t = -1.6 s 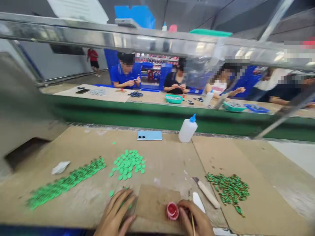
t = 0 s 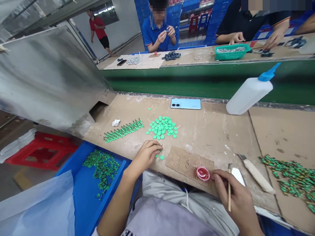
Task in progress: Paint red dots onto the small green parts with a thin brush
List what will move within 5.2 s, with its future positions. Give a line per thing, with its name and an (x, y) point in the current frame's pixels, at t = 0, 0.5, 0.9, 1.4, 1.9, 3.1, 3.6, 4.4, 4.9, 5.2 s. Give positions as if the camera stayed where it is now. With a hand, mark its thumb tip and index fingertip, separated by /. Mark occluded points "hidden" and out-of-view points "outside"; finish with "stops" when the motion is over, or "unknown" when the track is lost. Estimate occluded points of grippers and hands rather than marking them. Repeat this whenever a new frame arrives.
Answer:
thin wooden brush stick: (229, 189) (230, 189) (229, 189) (230, 188) (258, 212) (225, 175) (234, 178) (189, 205) (213, 225) (217, 219)
craft knife with pale wrapped handle: (256, 174) (256, 174) (256, 174) (256, 174) (256, 174) (256, 174) (256, 174) (251, 166) (274, 197) (249, 210)
small green and copper part: hidden hidden hidden hidden (155, 147) (180, 162) (180, 162) hidden hidden hidden
green plastic disc: (147, 146) (147, 146) (151, 157) (152, 156) stops
left hand: (158, 151)/(163, 150) (147, 143)/(150, 144) (153, 154)/(155, 149) (158, 150)/(160, 146) (155, 147)/(156, 147) (179, 165)/(182, 159) (179, 163)/(181, 160) (202, 179)/(202, 199) (235, 206)/(232, 213) (234, 201)/(232, 208)
right hand: (214, 176)/(211, 174) (214, 177)/(212, 174) (214, 176)/(212, 174) (216, 177)/(212, 172) (236, 191)/(224, 182) (211, 166)/(207, 173) (219, 169)/(213, 173) (243, 170)/(246, 160) (266, 196)/(262, 187) (246, 216)/(240, 203)

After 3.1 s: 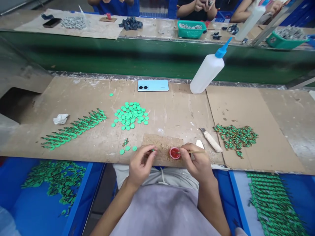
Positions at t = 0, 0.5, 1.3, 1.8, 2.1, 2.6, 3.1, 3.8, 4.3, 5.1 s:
thin wooden brush stick: (193, 152) (199, 153) (165, 197) (186, 196) (188, 189) (188, 186) (187, 186) (185, 187) (185, 189) (184, 193)
craft knife with pale wrapped handle: (211, 140) (211, 140) (209, 138) (220, 156) (206, 172) (198, 172) (197, 174) (196, 171) (205, 173) (200, 175)
left hand: (153, 154)/(155, 148) (152, 152)/(154, 149) (175, 166)/(176, 183) (200, 174)/(198, 179) (199, 170)/(198, 174) (199, 168)/(195, 174) (198, 168)/(193, 175) (200, 169)/(193, 175) (199, 170)/(195, 174) (195, 169)/(194, 179)
right hand: (181, 148)/(179, 154) (188, 149)/(184, 154) (204, 143)/(206, 134) (218, 158)/(216, 152) (207, 176)/(202, 168) (200, 174)/(195, 170) (199, 176)/(194, 169) (199, 174)/(193, 169) (201, 172)/(198, 167) (199, 175)/(198, 173)

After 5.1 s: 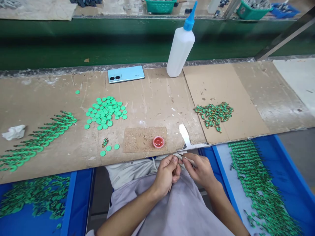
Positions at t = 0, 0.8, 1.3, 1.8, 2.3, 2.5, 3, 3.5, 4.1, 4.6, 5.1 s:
thin wooden brush stick: (171, 179) (172, 176) (174, 174) (175, 174) (176, 170) (176, 170) (176, 172) (176, 173) (177, 174) (178, 180) hidden
craft knife with pale wrapped handle: (186, 158) (186, 156) (186, 157) (187, 157) (188, 156) (188, 156) (187, 157) (188, 157) (190, 156) (198, 155) (191, 159)
left hand: (179, 154)/(180, 163) (179, 152)/(178, 161) (178, 152)/(179, 160) (181, 152)/(180, 160) (183, 152)/(181, 159) (183, 151)/(181, 159) (183, 153)/(180, 161) (182, 153)/(180, 160) (183, 152)/(181, 163) (184, 153)/(183, 164) (185, 155)/(181, 162)
right hand: (184, 158)/(183, 157) (183, 156)/(182, 156) (184, 156)/(182, 156) (185, 156)/(183, 156) (186, 156)/(185, 155) (186, 156)/(184, 155) (185, 156)/(183, 156) (185, 156)/(184, 157) (187, 157)/(186, 158) (192, 156)/(190, 156) (188, 157)/(186, 157)

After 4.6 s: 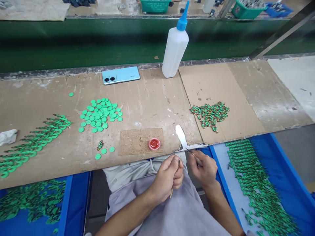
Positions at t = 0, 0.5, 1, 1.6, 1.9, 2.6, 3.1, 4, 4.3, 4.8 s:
craft knife with pale wrapped handle: (194, 157) (188, 160) (187, 160) (185, 161) (188, 158) (184, 161) (192, 157) (187, 164) (186, 161) (188, 159)
left hand: (180, 155)/(180, 166) (181, 157)/(178, 164) (182, 155)/(176, 163) (182, 158)/(177, 166) (184, 160)/(178, 167) (180, 158)/(175, 163) (180, 161)/(176, 165) (183, 161)/(179, 167) (177, 159)/(176, 167) (176, 161)/(177, 168)

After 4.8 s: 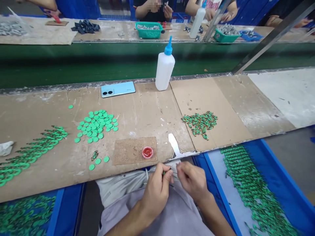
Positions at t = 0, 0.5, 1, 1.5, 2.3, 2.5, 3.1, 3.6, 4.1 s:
craft knife with pale wrapped handle: (180, 167) (176, 167) (173, 168) (173, 166) (192, 149) (190, 152) (174, 170) (177, 172) (185, 166)
small green and copper part: (165, 172) (161, 172) hidden hidden (158, 170) (157, 171) (160, 167) (165, 170) (165, 171)
left hand: (169, 169)/(170, 177) (165, 169)/(167, 175) (162, 168)/(165, 171) (157, 170)/(165, 172) (165, 170)/(171, 166) (164, 171)/(169, 166) (165, 166)/(172, 168) (174, 170)/(170, 174) (173, 169)/(168, 176)
right hand: (181, 167)/(177, 168) (177, 166)/(174, 166) (174, 166)/(172, 166) (173, 162)/(170, 162) (186, 148)/(188, 143) (185, 153)/(184, 147) (173, 169)/(167, 167) (177, 172)/(172, 169) (179, 167)/(176, 165)

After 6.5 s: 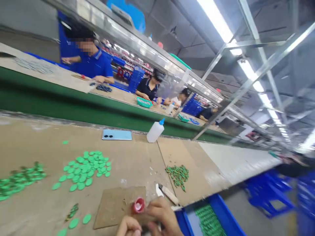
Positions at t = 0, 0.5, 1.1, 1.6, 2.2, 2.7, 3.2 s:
craft knife with pale wrapped handle: (168, 194) (165, 192) (168, 195) (170, 198) (171, 208) (183, 219) (187, 215)
small green and copper part: hidden hidden hidden (134, 198) (156, 209) (163, 213) (165, 212)
right hand: (151, 225)/(147, 212) (164, 200)/(160, 194) (152, 181)/(149, 178) (170, 201)/(171, 199) (172, 211)/(166, 202) (178, 218)/(173, 209) (181, 218)/(175, 209)

